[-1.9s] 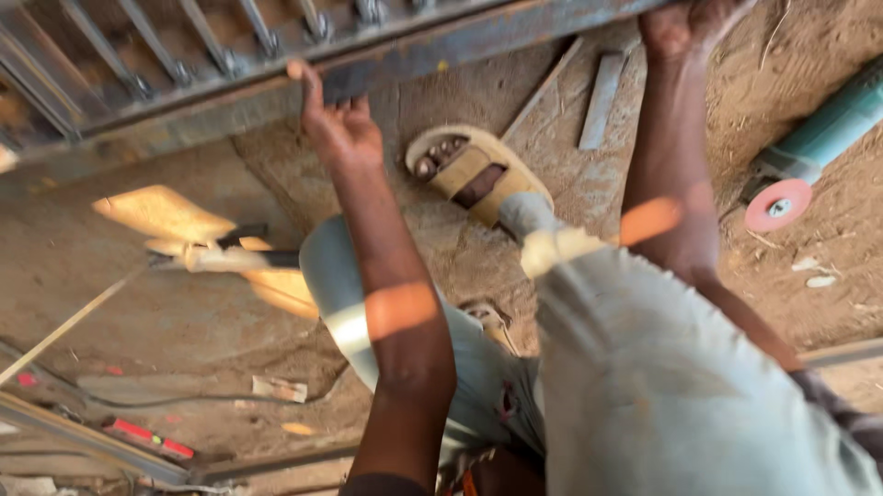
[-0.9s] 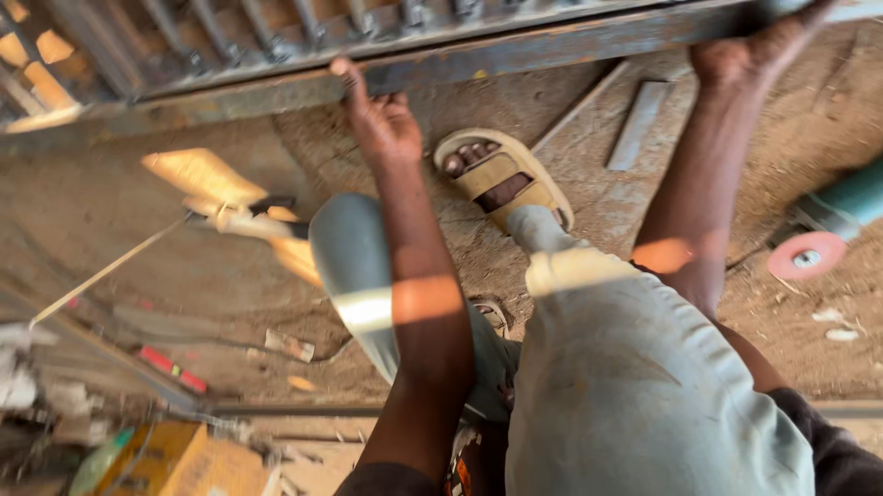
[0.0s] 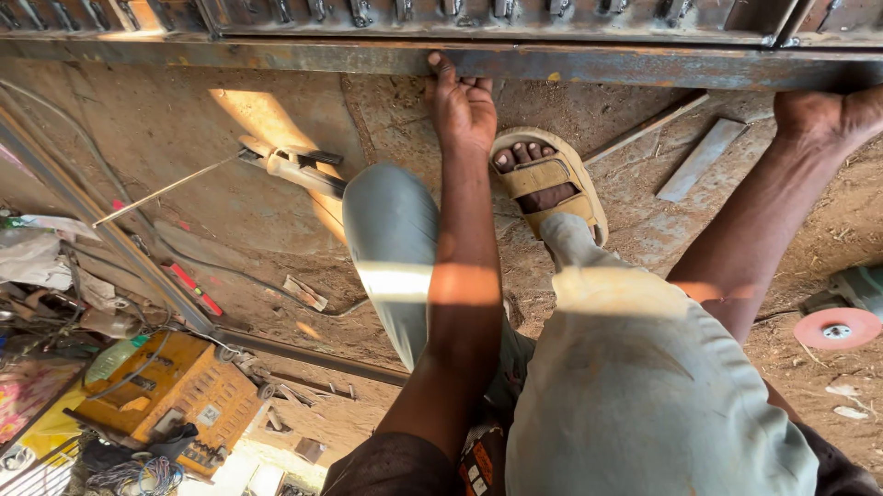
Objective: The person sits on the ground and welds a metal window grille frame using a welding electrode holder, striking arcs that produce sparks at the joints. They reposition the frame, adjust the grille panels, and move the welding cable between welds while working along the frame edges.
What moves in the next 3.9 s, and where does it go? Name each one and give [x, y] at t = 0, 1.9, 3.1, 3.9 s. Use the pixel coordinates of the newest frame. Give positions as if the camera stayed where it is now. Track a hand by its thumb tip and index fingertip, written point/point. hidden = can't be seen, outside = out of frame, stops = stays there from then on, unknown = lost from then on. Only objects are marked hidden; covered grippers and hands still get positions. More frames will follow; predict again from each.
welding electrode holder with cable: [292, 169] [279, 228] [858, 439] [680, 411]
steel window grille frame: [441, 61] [452, 179] [504, 164] [494, 135]
left hand: [440, 63]/[446, 58] [289, 212]/[299, 217] [720, 338]/[769, 314] [704, 131]/[799, 34]
right hand: outside/[880, 12] [825, 100]/[830, 71] [816, 370]/[816, 342] [710, 410]/[698, 383]

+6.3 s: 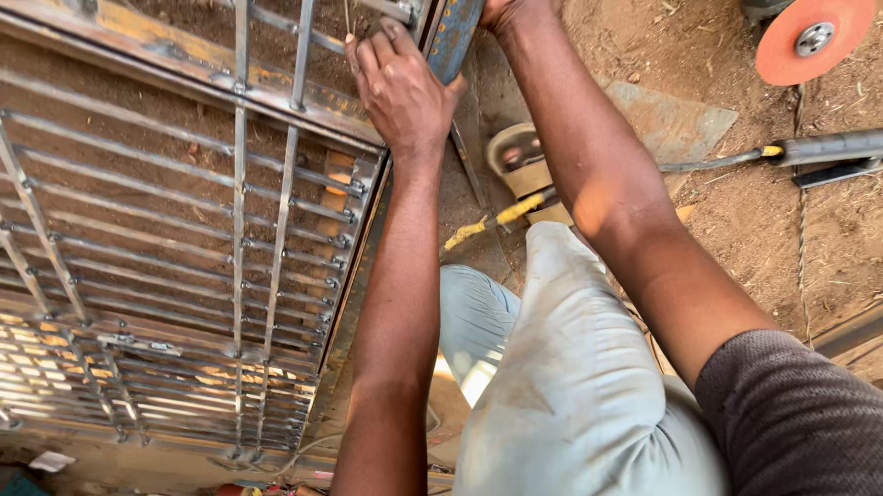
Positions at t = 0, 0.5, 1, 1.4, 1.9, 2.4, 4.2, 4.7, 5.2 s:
steel window grille frame: [370, 227] [377, 204] [375, 194] [372, 168] [375, 166] [363, 160] [374, 157] [376, 155] [388, 137]
left hand: [461, 76]/[382, 18] [464, 85]/[386, 29] [462, 89]/[385, 34] [457, 89]/[378, 29] [461, 74]/outside [453, 86]/outside [467, 51]/outside [470, 49]/outside [467, 56]/outside

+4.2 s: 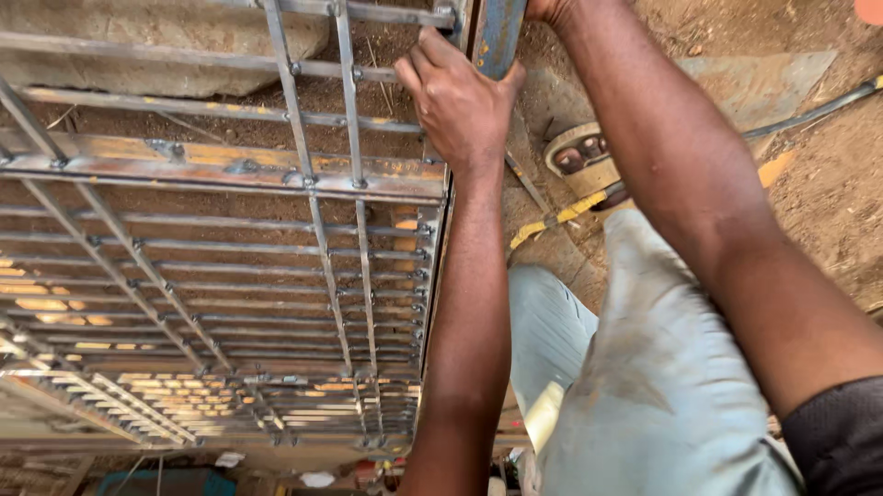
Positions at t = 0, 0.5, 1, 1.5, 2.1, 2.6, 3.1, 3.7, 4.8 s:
welding electrode holder with cable: outside outside outside outside outside outside outside outside [838, 180]
steel window grille frame: [448, 207] [451, 208] [472, 203] [502, 206] [510, 308] stops
left hand: [515, 66]/[428, 37] [518, 65]/[434, 37] [516, 73]/[426, 40] [503, 66]/[409, 32] [509, 25]/outside [517, 25]/[433, 3] [514, 21]/outside [515, 26]/outside [516, 30]/outside

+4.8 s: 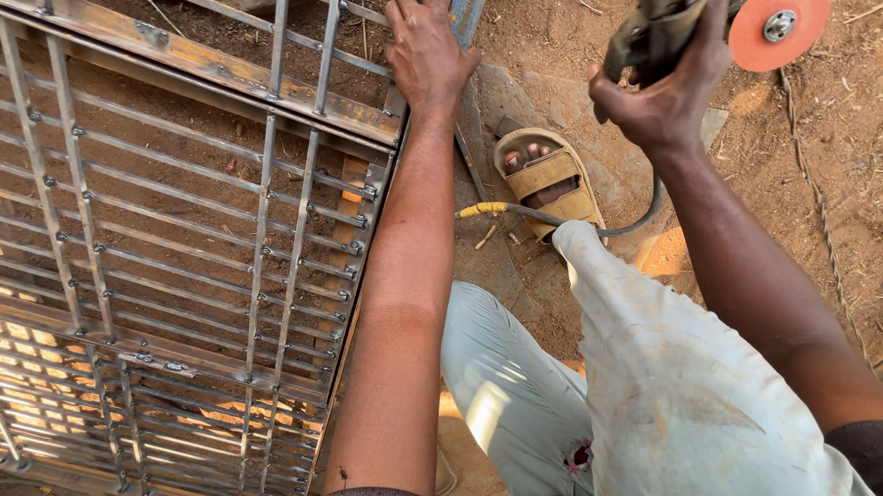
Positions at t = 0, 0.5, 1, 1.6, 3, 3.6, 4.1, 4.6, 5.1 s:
welding electrode holder with cable: [662, 34] [656, 37] [640, 42] [638, 36] [715, 56] [668, 154] [629, 156] [598, 160] [593, 163]
left hand: [471, 48]/outside [471, 47]/outside [471, 46]/outside [465, 45]/outside [478, 45]/outside [447, 175]/[369, 155] [440, 171]/[373, 148] stops
right hand: [612, 71]/outside [604, 71]/outside [590, 80]/[656, 10] [586, 71]/[645, 15] [664, 93]/[781, 7] [642, 196]/[690, 132] [615, 186]/[654, 130] [593, 194]/[622, 139] [588, 196]/[615, 135]

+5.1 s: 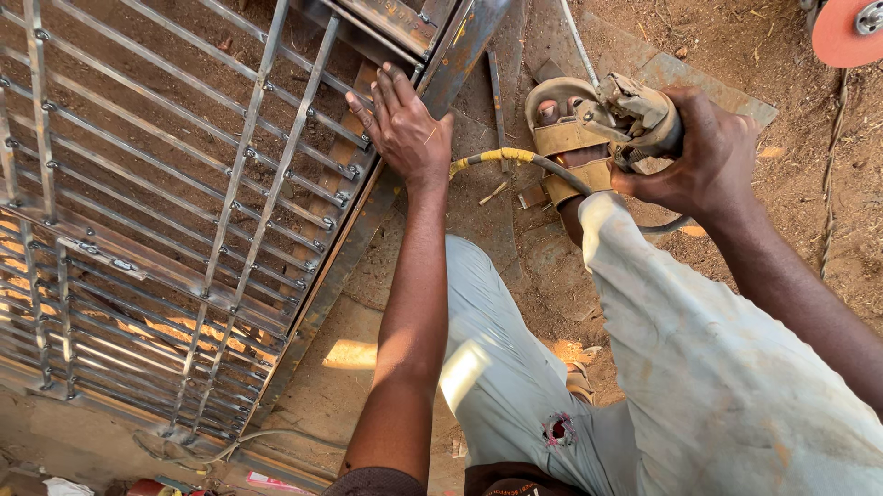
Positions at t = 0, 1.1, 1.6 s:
welding electrode holder with cable: [639, 120] [627, 120] [830, 103]
left hand: [450, 117]/[384, 68] [444, 124]/[382, 74] [487, 98]/[386, 80]
right hand: [610, 167]/[660, 103] [618, 168]/[648, 99] [729, 171]/[864, 53]

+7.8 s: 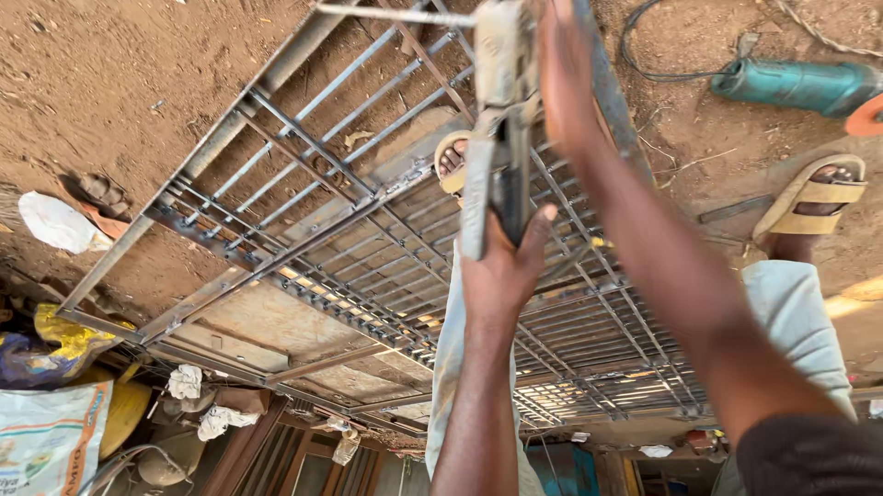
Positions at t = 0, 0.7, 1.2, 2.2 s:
welding electrode holder with cable: [499, 131] [629, 37] [602, 47] [605, 54]
left hand: [551, 215]/[515, 200] [665, 235]/[623, 171] [673, 233]/[633, 176] [674, 233]/[630, 179]
right hand: [576, 49]/[554, 13] [595, 40]/[630, 8] [565, 58]/[596, 35] [571, 51]/[595, 43]

